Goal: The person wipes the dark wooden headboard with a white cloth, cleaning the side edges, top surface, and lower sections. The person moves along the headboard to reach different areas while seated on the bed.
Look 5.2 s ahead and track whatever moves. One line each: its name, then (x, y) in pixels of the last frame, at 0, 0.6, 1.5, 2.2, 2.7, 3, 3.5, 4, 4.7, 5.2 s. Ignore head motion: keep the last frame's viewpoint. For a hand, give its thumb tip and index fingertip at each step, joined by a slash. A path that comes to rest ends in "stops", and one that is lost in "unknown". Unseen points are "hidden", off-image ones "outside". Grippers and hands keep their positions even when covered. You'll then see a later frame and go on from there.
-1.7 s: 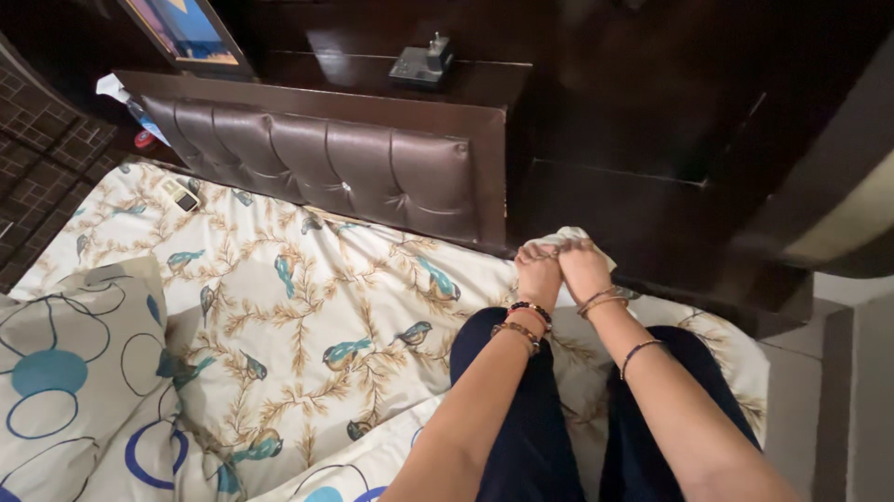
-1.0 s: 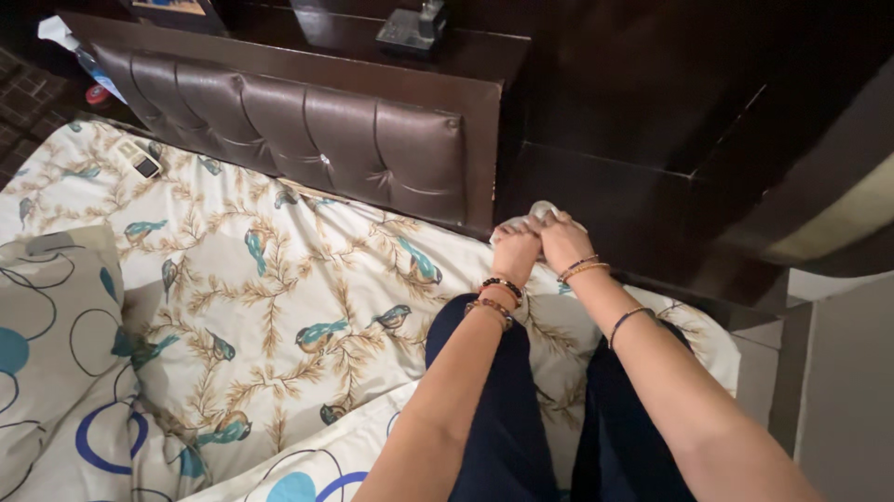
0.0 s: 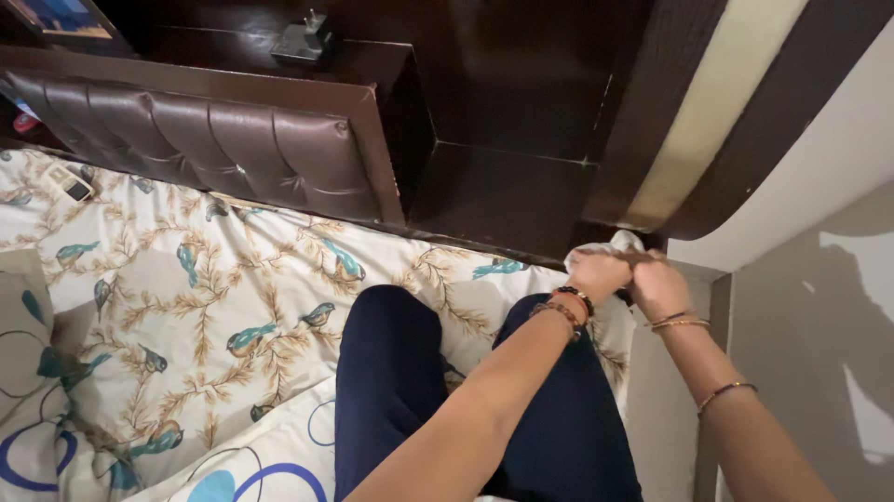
white cloth: (612, 247) (610, 253) (483, 227) (466, 188) (472, 152) (483, 145) (544, 155) (582, 179) (553, 220) (507, 236)
left hand: (611, 274)/(609, 270) (604, 276)/(604, 272) (478, 251)/(480, 247) (466, 212)/(463, 204) (471, 172)/(469, 157) (480, 163)/(481, 148) (532, 174)/(530, 150) (568, 199)/(572, 175) (535, 236)/(536, 213) (494, 257)/(494, 233)
right hand: (626, 275)/(625, 257) (626, 274)/(628, 273) (498, 243)/(502, 242) (477, 204)/(478, 205) (483, 172)/(486, 174) (492, 160)/(496, 158) (545, 168)/(546, 176) (576, 198)/(577, 207) (543, 237)/(546, 241) (505, 258)/(508, 260)

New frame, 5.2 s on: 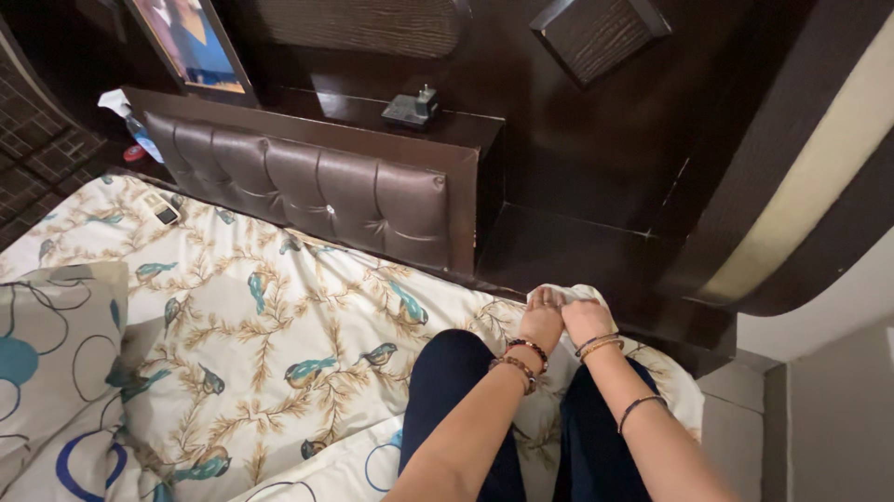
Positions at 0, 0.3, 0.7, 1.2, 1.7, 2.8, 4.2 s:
white cloth: (573, 294) (555, 287) (549, 276) (546, 258) (550, 233) (577, 223) (610, 320)
left hand: (558, 314)/(559, 291) (544, 309)/(543, 286) (542, 293)/(533, 274) (540, 277)/(531, 256) (543, 252)/(537, 231) (566, 243)/(563, 219) (584, 333)/(602, 307)
right hand: (570, 315)/(572, 317) (558, 308)/(558, 311) (557, 296)/(560, 297) (554, 279)/(557, 277) (559, 251)/(562, 252) (579, 243)/(580, 250) (616, 333)/(625, 320)

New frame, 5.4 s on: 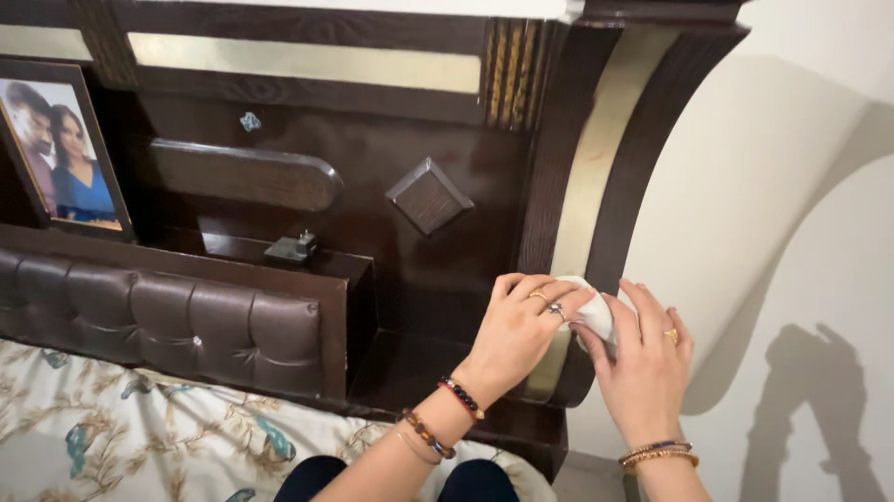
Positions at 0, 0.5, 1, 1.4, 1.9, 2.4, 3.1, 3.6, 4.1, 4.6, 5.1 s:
white cloth: (588, 310) (668, 135) outside outside (876, 1) (720, 119) (648, 95) (620, 141) (674, 98) (639, 92) (605, 88)
left hand: (567, 320)/(589, 292) (656, 153)/(664, 112) outside outside (882, 5)/outside (756, 53)/(720, 68) (565, 96)/(562, 121) (588, 64)/(584, 99) (619, 42)/(610, 80) (628, 12)/(618, 72) (614, 51)/(613, 74)
right hand: (580, 327)/(609, 295) (670, 178)/(687, 116) outside outside outside (715, 106)/(693, 106) (614, 64)/(596, 61) (574, 120)/(571, 108) (613, 80)/(606, 72) (611, 64)/(602, 60) (600, 78)/(601, 75)

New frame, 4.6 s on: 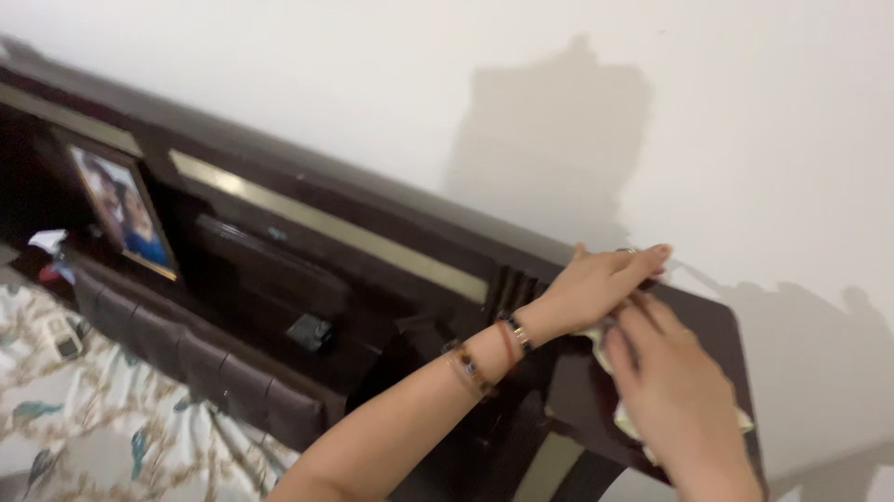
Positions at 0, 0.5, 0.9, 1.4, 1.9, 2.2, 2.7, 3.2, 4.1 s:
white cloth: (643, 383) (599, 371) (610, 409) (718, 414) (698, 389) (731, 445) (710, 401) (683, 364) (759, 417)
left hand: (659, 256)/(652, 279) (646, 264)/(650, 264) (643, 243)/(662, 239) (685, 312)/(682, 279) (686, 311)/(701, 287) (670, 275)/(679, 277) (679, 276)/(656, 273) (671, 279)/(668, 269) (668, 276)/(662, 283)
right hand: (614, 336)/(614, 306) (592, 362)/(604, 338) (575, 331)/(592, 301) (699, 334)/(722, 306) (667, 378)/(698, 349) (609, 357)/(640, 320) (659, 319)/(668, 287) (662, 358)/(683, 338) (654, 326)/(678, 310)

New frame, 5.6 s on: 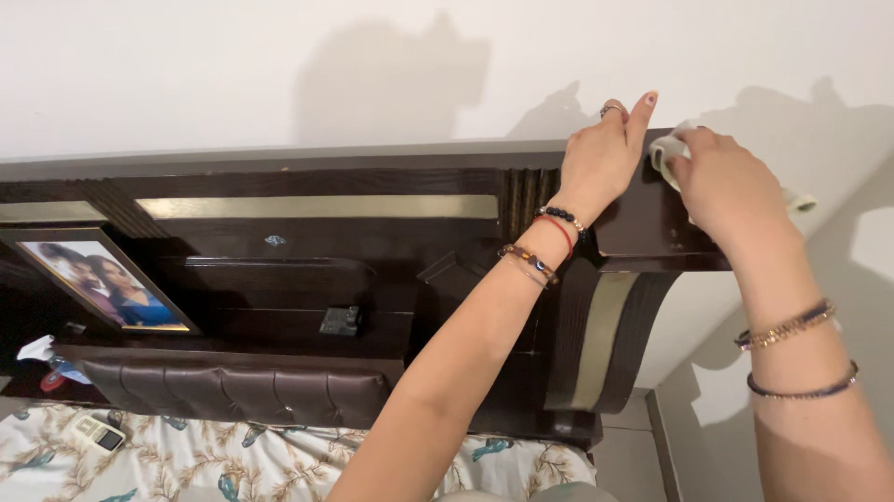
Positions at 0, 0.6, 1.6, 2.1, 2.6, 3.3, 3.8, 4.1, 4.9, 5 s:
white cloth: (684, 156) (720, 226) (666, 165) (727, 229) (746, 198) (676, 183) (723, 228) (727, 195) (679, 160) (667, 159)
left hand: (651, 108)/(628, 126) (639, 113)/(625, 134) (632, 139)/(650, 110) (641, 142)/(654, 107) (634, 143)/(654, 103) (627, 140)/(646, 105) (621, 127)/(619, 120) (618, 135)/(622, 102) (632, 142)/(647, 104) (633, 140)/(646, 108)
right hand: (678, 160)/(686, 138) (625, 206)/(639, 189) (669, 172)/(681, 156) (630, 197)/(642, 187) (650, 166)/(659, 151) (675, 194)/(686, 191) (633, 216)/(632, 194) (639, 183)/(641, 158) (698, 167)/(699, 152) (681, 168)/(682, 150)

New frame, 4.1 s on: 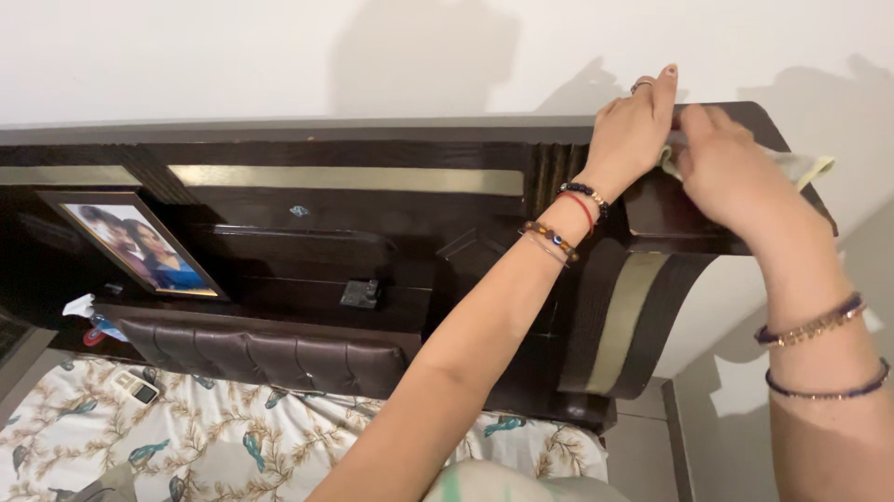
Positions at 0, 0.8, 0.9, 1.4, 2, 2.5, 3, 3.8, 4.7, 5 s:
white cloth: (782, 167) (727, 132) (714, 131) (768, 153) (692, 211) (737, 197) (725, 139) (706, 237) (798, 275) (775, 296)
left hand: (660, 106)/(667, 69) (675, 113)/(695, 70) (676, 111)/(694, 75) (675, 100)/(686, 61) (657, 101)/(666, 54) (663, 85)/(678, 36) (666, 64)/(628, 83) (675, 83)/(638, 101) (694, 128)/(665, 117) (722, 210)/(700, 133)
right hand: (682, 155)/(685, 128) (750, 139)/(752, 122) (730, 140)/(732, 120) (669, 152)/(669, 129) (648, 210)/(641, 181) (667, 175)/(661, 158) (729, 123)/(724, 103) (723, 247)/(701, 217) (745, 293)/(728, 254) (723, 301)/(711, 270)

